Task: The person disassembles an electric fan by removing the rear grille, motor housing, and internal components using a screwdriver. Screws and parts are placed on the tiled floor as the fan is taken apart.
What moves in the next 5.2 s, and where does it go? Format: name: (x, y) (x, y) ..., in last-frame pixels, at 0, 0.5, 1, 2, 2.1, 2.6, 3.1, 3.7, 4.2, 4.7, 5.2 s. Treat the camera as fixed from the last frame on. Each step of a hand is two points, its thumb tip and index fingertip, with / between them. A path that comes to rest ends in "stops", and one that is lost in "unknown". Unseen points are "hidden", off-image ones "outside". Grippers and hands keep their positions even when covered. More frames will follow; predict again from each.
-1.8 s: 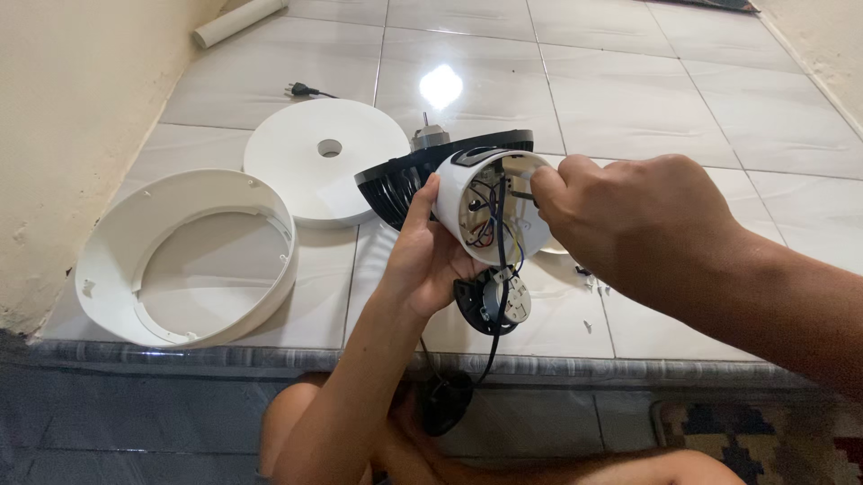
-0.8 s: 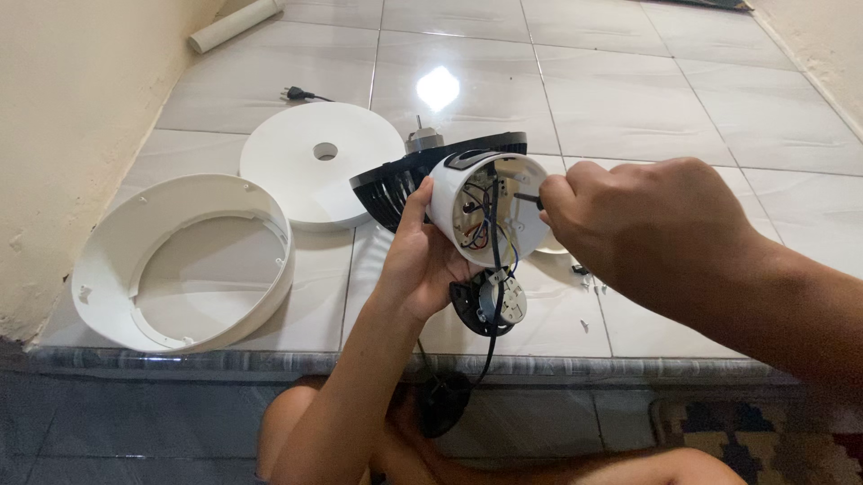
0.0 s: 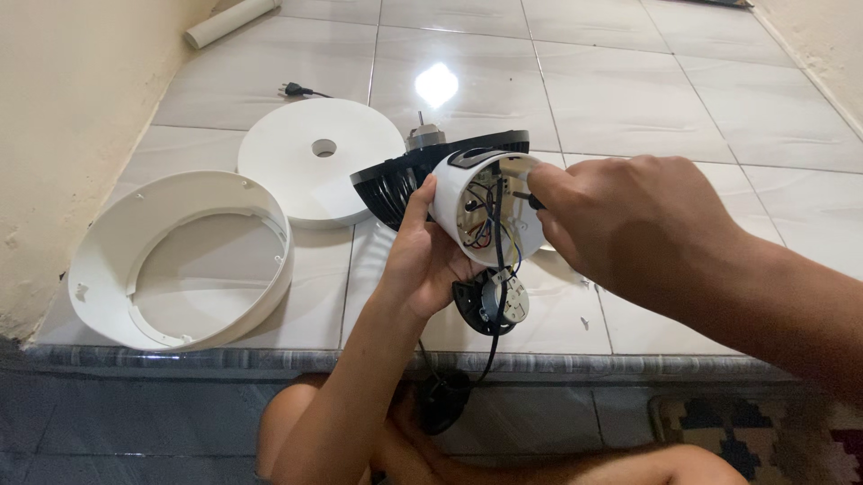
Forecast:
fan body with black rear grille, motor and white housing: (461, 195) (463, 193) (464, 194) (464, 193) (463, 193) (463, 192) (462, 184) (454, 177) (455, 178) (448, 154) (408, 176)
black-handled screwdriver: (534, 199) (540, 199) (539, 199) hidden hidden (538, 206) (512, 202) (485, 190) hidden hidden hidden
left hand: (426, 183)/(485, 200) (430, 179)/(491, 199) (428, 179)/(489, 197) (430, 182)/(490, 199) (430, 182)/(490, 198) (431, 180)/(487, 196) (428, 172)/(483, 195) (422, 178)/(481, 187) (422, 173)/(482, 193) (411, 184)/(461, 193) (451, 197)/(476, 194)
right hand: (542, 221)/(562, 195) (547, 226)/(549, 187) (547, 220)/(549, 182) (549, 241)/(533, 194) (563, 243)/(547, 201) (544, 227)/(531, 175) (537, 224)/(545, 198) (495, 209)/(514, 187) (481, 214)/(498, 190) (459, 217)/(475, 191) (489, 237)/(512, 223)

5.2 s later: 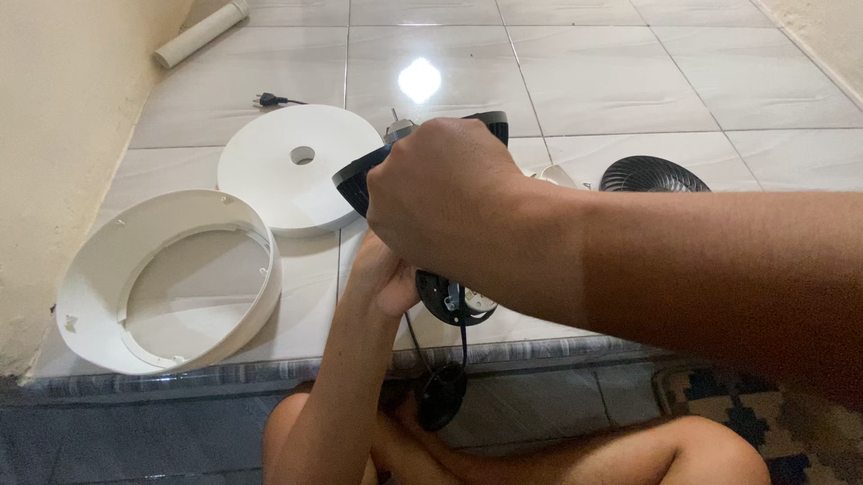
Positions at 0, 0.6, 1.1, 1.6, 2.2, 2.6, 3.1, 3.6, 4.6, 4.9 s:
fan body with black rear grille, motor and white housing: (361, 178) (352, 182) (358, 179) (369, 185) (406, 220) (405, 219) (367, 189) (399, 195) stops
left hand: (407, 195)/(434, 189) (402, 189)/(429, 186) (371, 178)/(436, 197) (378, 186)/(434, 199) (381, 189)/(434, 196) (377, 181)/(434, 193) (377, 178)/(434, 190) (374, 182)/(434, 197) (373, 186)/(430, 197) (375, 173)/(437, 196)
right hand: (441, 232)/(461, 216) (438, 226)/(457, 204) (442, 222)/(471, 194) (447, 235)/(476, 201) (429, 202)/(427, 160) (436, 198)/(410, 146) (442, 208)/(457, 176) (451, 198)/(467, 183) (439, 204)/(442, 174) (439, 209)/(436, 177)

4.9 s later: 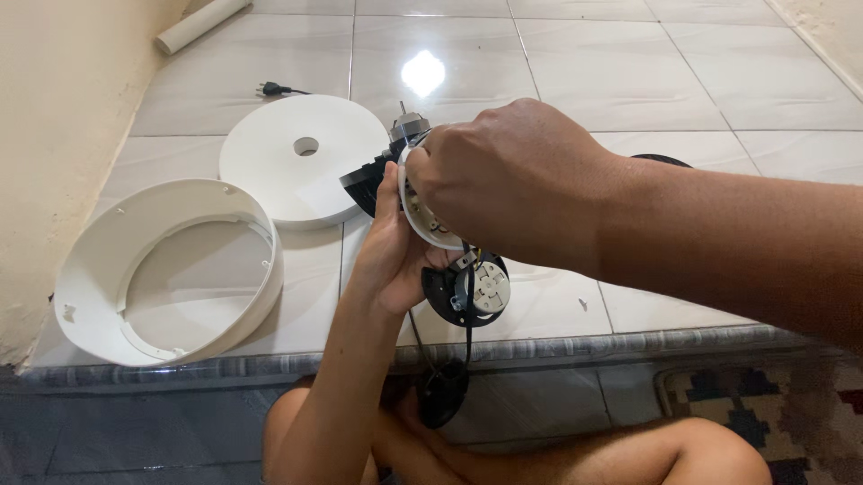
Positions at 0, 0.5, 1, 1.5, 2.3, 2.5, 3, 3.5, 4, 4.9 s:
fan body with black rear grille, motor and white housing: (409, 193) (411, 203) (409, 192) (409, 190) (376, 187) (379, 179) (406, 156) (426, 178) (423, 172) (416, 172)
left hand: (388, 165)/(451, 190) (385, 172)/(447, 188) (383, 184)/(443, 192) (385, 176)/(449, 187) (410, 192)/(438, 184) (425, 184)/(454, 183) (389, 180)/(452, 182) (392, 181)/(456, 195) (395, 195)/(452, 200) (393, 191)/(447, 198)
right hand: (455, 203)/(453, 171) (446, 204)/(416, 160) (467, 187)/(482, 179) (448, 179)/(468, 177) (452, 219)/(470, 204) (457, 242)/(472, 227) (449, 224)/(453, 205) (483, 235)/(495, 223) (460, 227)/(483, 209) (439, 231)/(475, 206)

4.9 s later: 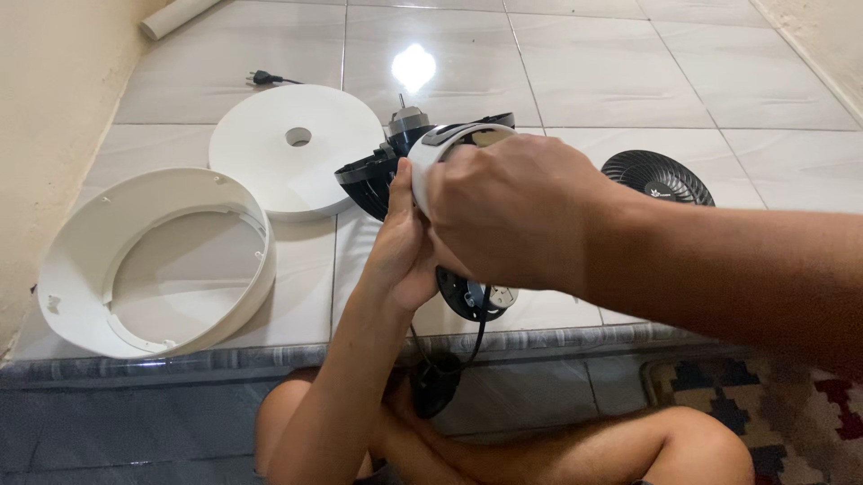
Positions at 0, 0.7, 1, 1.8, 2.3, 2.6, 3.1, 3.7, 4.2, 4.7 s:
fan body with black rear grille, motor and white housing: (422, 162) (416, 162) (418, 146) (414, 168) (418, 172) (424, 175) (422, 177) (441, 139) (446, 137) (428, 175)
left hand: (398, 181)/(453, 189) (397, 159)/(457, 192) (389, 168)/(447, 186) (390, 166)/(452, 181) (392, 173)/(460, 181) (397, 164)/(459, 177) (398, 164)/(468, 171) (393, 180)/(431, 167) (393, 154)/(458, 167) (389, 169)/(450, 178)
right hand: (449, 221)/(485, 197) (473, 214)/(484, 189) (438, 224)/(431, 188) (480, 214)/(456, 168) (479, 212)/(450, 162) (496, 205)/(473, 165) (477, 205)/(473, 174) (457, 204)/(454, 170) (448, 216)/(420, 167) (493, 190)/(495, 161)

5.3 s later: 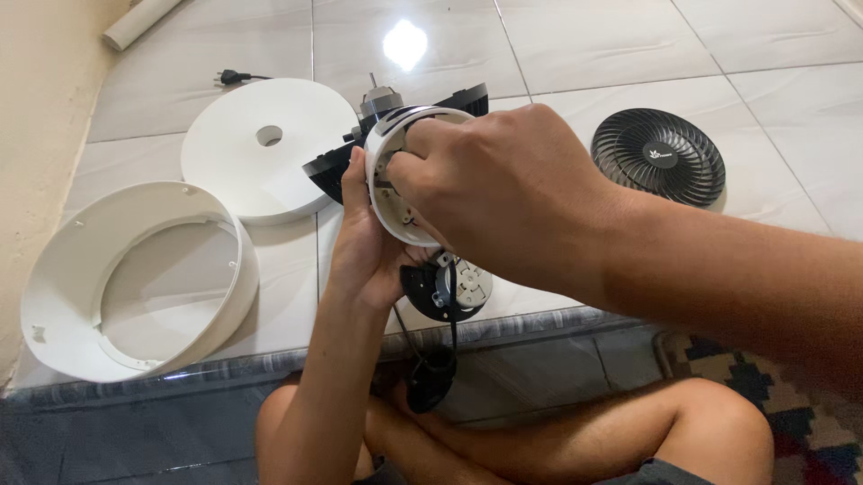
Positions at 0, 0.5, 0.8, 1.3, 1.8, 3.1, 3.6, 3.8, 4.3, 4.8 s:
fan body with black rear grille, motor and white housing: (386, 164) (379, 165) (372, 159) (383, 124) (376, 147) (409, 179) (419, 185) (434, 192) (443, 197) (428, 187)
black-handled screwdriver: (386, 185) hidden hidden hidden hidden (486, 134) (512, 177) (527, 205) (527, 227) (522, 226)
left hand: (354, 152)/(424, 164) (351, 146)/(415, 162) (350, 159)/(411, 163) (345, 161)/(416, 161) (350, 157)/(414, 164) (344, 179)/(427, 178) (370, 185)/(439, 191) (392, 202)/(450, 206) (417, 214)/(459, 209) (420, 238)/(438, 224)
right hand: (428, 204)/(436, 179) (418, 196)/(424, 175) (402, 199)/(400, 165) (404, 191)/(410, 163) (422, 206)/(430, 195) (484, 178)/(462, 156) (506, 219)/(497, 192) (518, 248)/(508, 222) (509, 267)/(512, 231) (516, 275)/(512, 234)

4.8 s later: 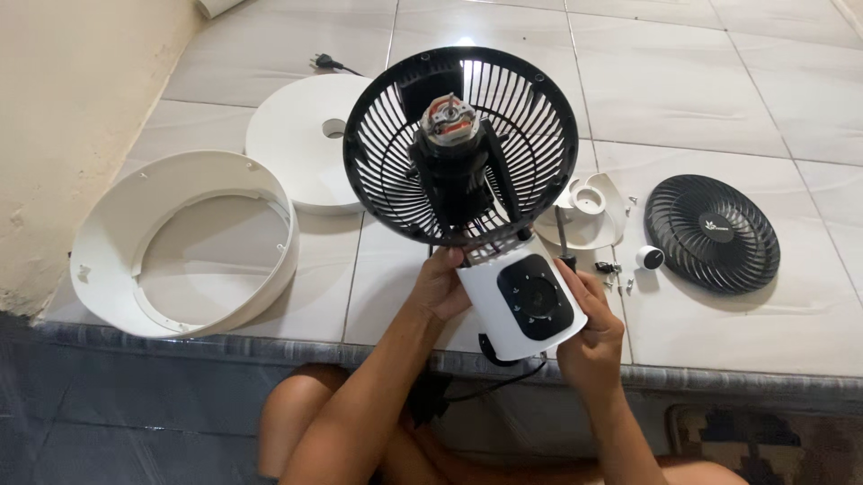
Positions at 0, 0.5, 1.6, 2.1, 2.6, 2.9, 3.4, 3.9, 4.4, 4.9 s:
fan body with black rear grille, motor and white housing: (479, 202) (481, 203) (450, 174) (470, 165) (483, 179) (497, 179) (489, 178) (483, 184) (468, 177) (461, 181)
black-handled screwdriver: (568, 259) (570, 254) hidden (624, 181) (569, 167) hidden hidden hidden hidden hidden
left hand: (461, 251)/(481, 240) (465, 232)/(502, 215) (444, 214)/(464, 180) (483, 253)/(483, 228) (503, 257)/(499, 236) (509, 252)/(492, 180) (411, 225)/(457, 159) (379, 163)/(401, 123) (378, 188)/(364, 137) (360, 183)/(348, 149)
right hand: (552, 307)/(556, 265) (556, 293)/(557, 260) (550, 280)/(547, 259) (594, 215)/(600, 181) (547, 167)/(537, 176) (570, 161)/(552, 175) (577, 185)/(557, 184) (544, 187)/(536, 191) (550, 188)/(531, 188) (541, 209)/(531, 196)

